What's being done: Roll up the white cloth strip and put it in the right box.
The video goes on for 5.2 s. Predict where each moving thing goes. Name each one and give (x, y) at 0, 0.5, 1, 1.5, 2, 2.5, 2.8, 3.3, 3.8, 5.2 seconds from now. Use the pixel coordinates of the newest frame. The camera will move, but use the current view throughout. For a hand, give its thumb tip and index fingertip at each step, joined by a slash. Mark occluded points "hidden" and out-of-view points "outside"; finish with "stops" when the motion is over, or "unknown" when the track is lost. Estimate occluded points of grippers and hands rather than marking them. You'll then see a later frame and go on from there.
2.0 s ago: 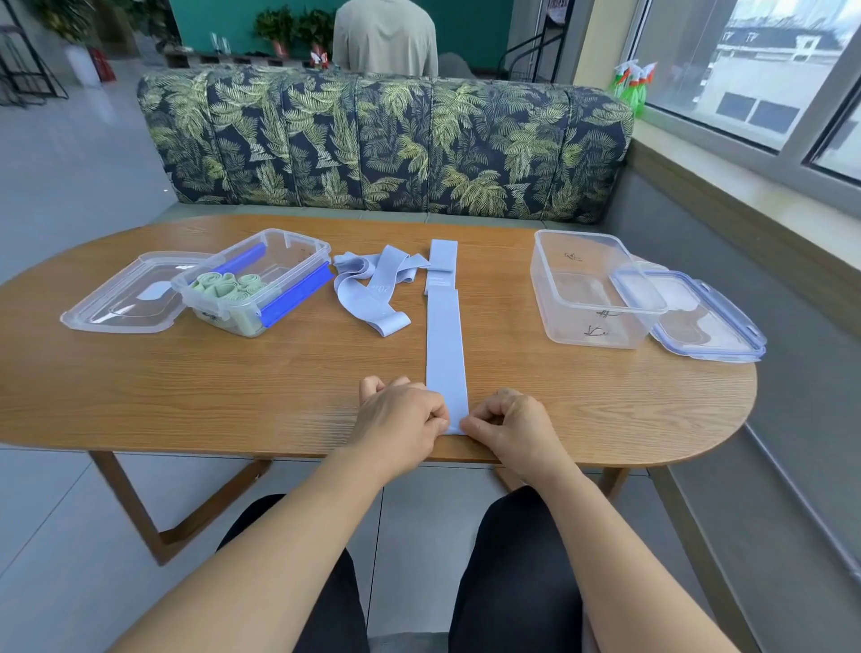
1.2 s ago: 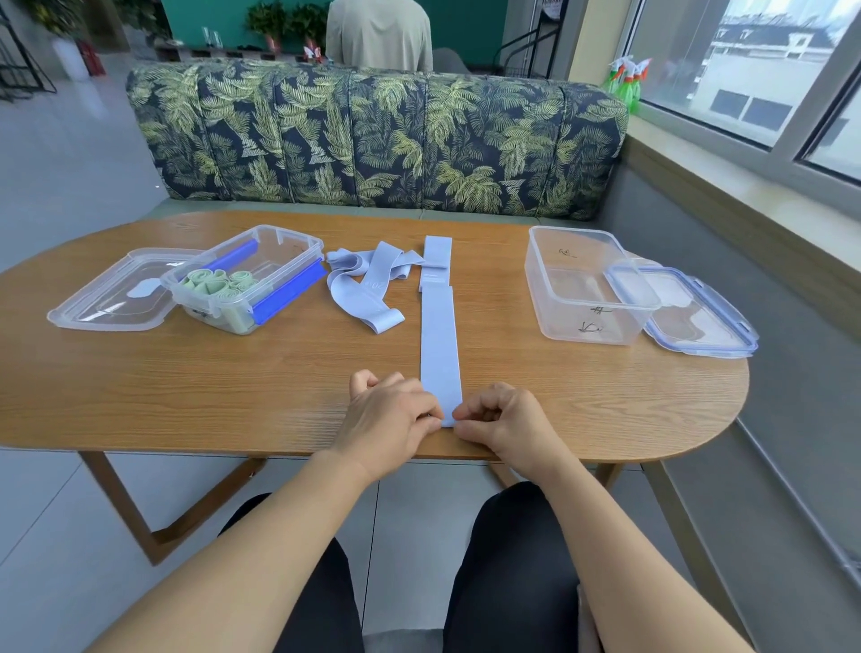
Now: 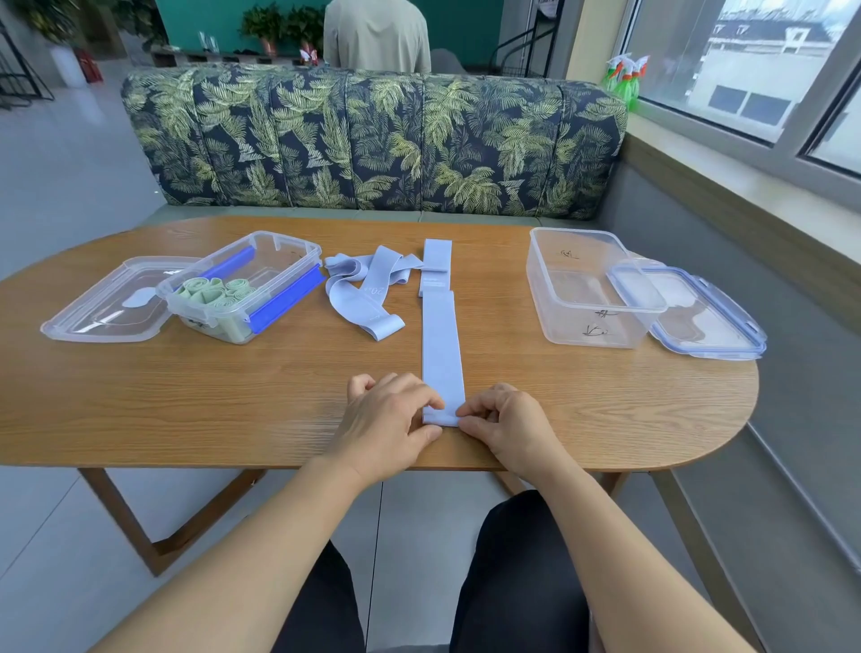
left hand: (441, 420)/(442, 405) (441, 398)/(441, 408) (439, 401)/(444, 400) (438, 389)/(444, 393) (445, 429)/(458, 425) (452, 430)/(457, 420) (438, 424)/(433, 438) (434, 420)/(434, 421) (435, 414)/(436, 415) (435, 394)/(444, 395)
right hand: (460, 418)/(456, 414) (465, 419)/(458, 406) (462, 405)/(455, 405) (461, 400)/(457, 393) (470, 418)/(464, 420) (469, 416)/(464, 421) (456, 419)/(458, 426) (463, 427)/(459, 434) (461, 426)/(449, 420) (465, 409)/(457, 396)

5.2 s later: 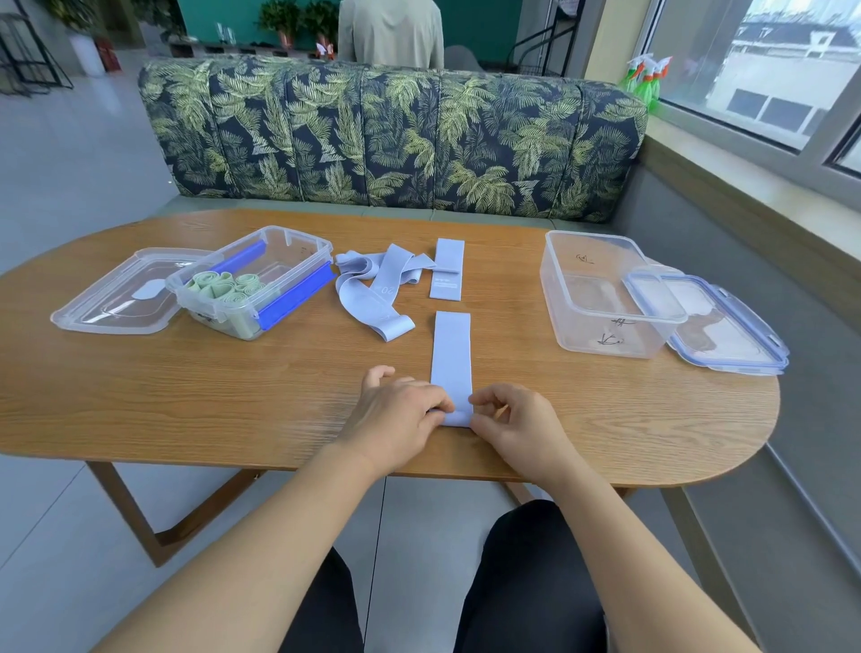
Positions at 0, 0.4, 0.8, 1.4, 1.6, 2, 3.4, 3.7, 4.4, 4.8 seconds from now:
pale blue-white cloth strip: (452, 370) (452, 367) (451, 365) (449, 366) (453, 382) (441, 399) (447, 396) (447, 394) (449, 389) (448, 383)
left hand: (444, 400)/(454, 401) (447, 402)/(455, 398) (443, 392)/(455, 389) (442, 394)/(454, 387) (440, 408)/(455, 404) (429, 435)/(450, 429) (431, 417)/(445, 412) (434, 435)/(443, 413) (438, 423)/(448, 395) (437, 402)/(445, 396)
right hand: (474, 416)/(467, 402) (470, 409)/(463, 402) (477, 398)/(465, 394) (473, 404)/(465, 395) (471, 422)/(466, 418) (471, 435)/(464, 433) (462, 430)/(451, 425) (461, 421)/(453, 418) (469, 415)/(461, 411) (467, 412)/(462, 398)

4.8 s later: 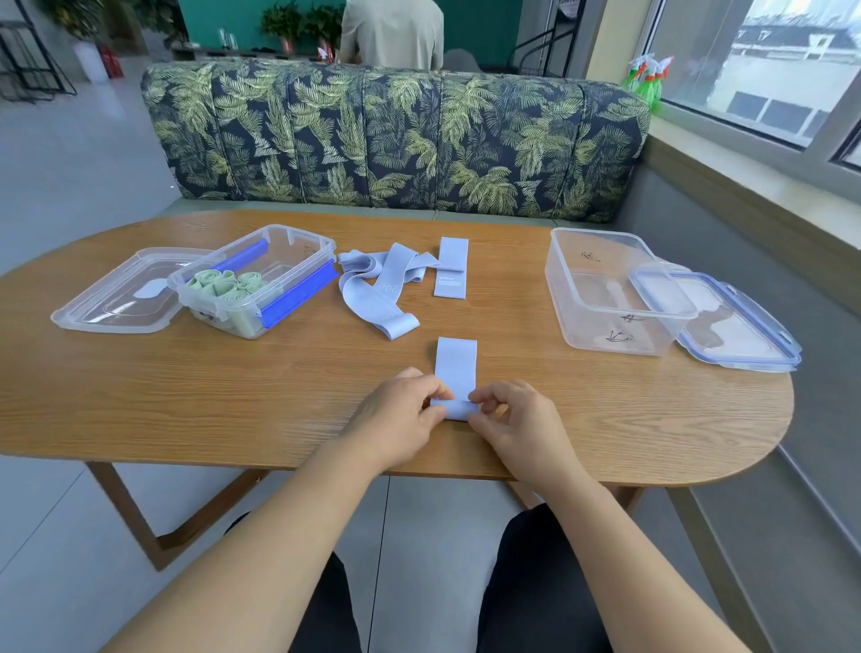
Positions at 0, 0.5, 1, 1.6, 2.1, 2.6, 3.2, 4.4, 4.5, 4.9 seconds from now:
pale blue-white cloth strip: (455, 381) (455, 376) (456, 372) (456, 370) (455, 366) (456, 361) (454, 359) (453, 356) stops
left hand: (443, 400)/(452, 393) (444, 401)/(453, 388) (445, 387)/(450, 376) (441, 381)/(449, 371) (440, 378)/(441, 353) (440, 364)/(438, 360) (433, 367)/(432, 343) (437, 351)/(430, 350) stops
right hand: (474, 410)/(468, 396) (474, 394)/(467, 389) (472, 395)/(464, 384) (471, 392)/(472, 369) (474, 378)/(468, 373) (473, 371)/(475, 378) (478, 362)/(474, 376) (473, 350)/(479, 356) (472, 353)/(477, 356) (471, 340)/(477, 358)

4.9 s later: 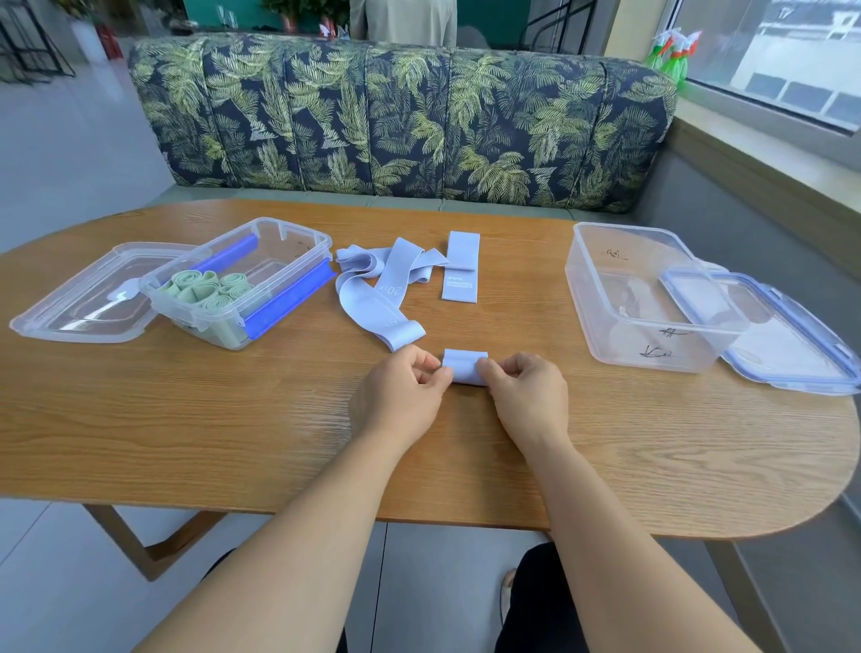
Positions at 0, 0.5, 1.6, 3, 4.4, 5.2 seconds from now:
pale blue-white cloth strip: (464, 368) (465, 362) (464, 362) (424, 300) (633, 324) (616, 339)
left hand: (445, 366)/(434, 370) (449, 351)/(433, 365) (471, 369)/(460, 354) (419, 287)/(434, 284) (605, 295)/(592, 290) (609, 296)/(599, 293)
right hand: (485, 355)/(491, 375) (479, 351)/(487, 365) (481, 353)/(483, 340) (441, 293)/(434, 279) (624, 319)/(646, 306) (620, 321)/(636, 317)

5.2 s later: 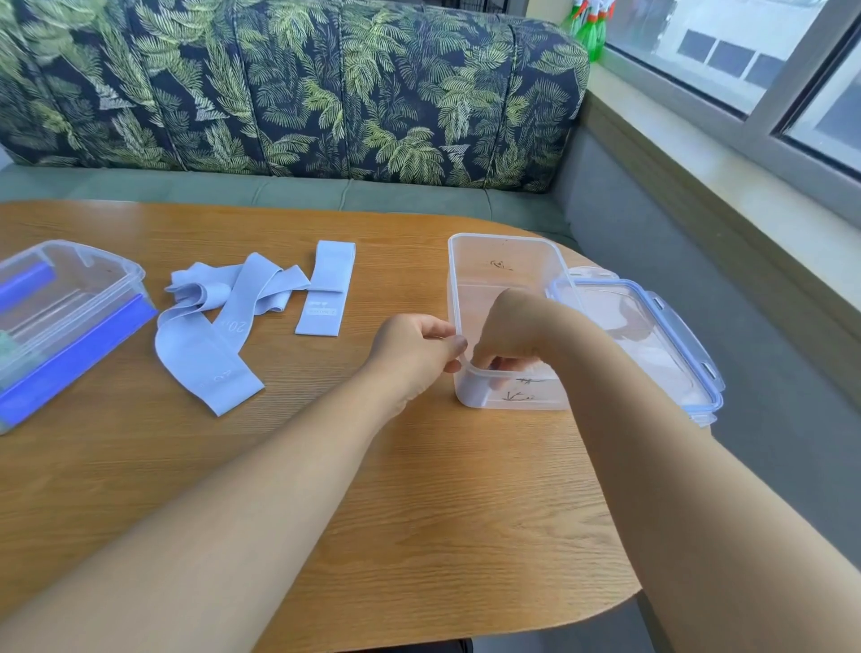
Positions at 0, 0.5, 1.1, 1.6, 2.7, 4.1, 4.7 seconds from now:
left hand: (465, 338)/(459, 330) (464, 338)/(458, 332) (471, 355)/(457, 352) (470, 358)/(457, 351) (472, 349)/(454, 348) (481, 361)/(454, 350) (478, 349)/(459, 345)

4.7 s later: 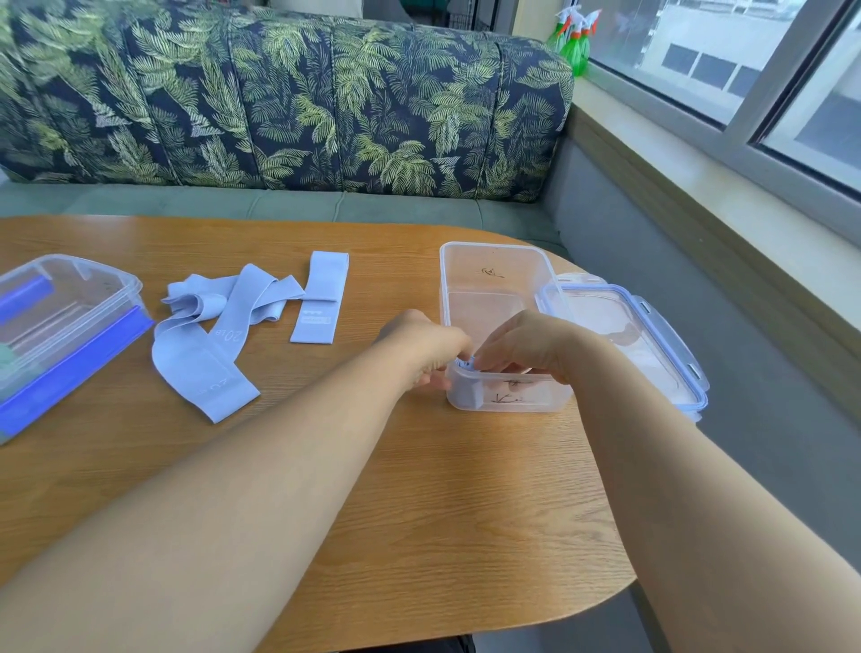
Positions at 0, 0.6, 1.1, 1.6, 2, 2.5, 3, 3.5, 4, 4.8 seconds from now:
left hand: (468, 353)/(450, 349) (469, 366)/(447, 356) (468, 349)/(446, 349) (453, 324)/(440, 342) (456, 329)/(441, 343) (460, 334)/(439, 342) (459, 368)/(443, 355) (465, 359)/(444, 351) (383, 295)/(386, 305) (280, 458)/(288, 388)
right hand: (477, 367)/(477, 366) (477, 376)/(470, 372) (473, 370)/(479, 368) (478, 370)/(474, 367) (471, 364)/(481, 367) (463, 363)/(472, 365) (467, 370)/(469, 365) (465, 362)/(469, 361) (477, 283)/(470, 294) (331, 354)/(323, 346)

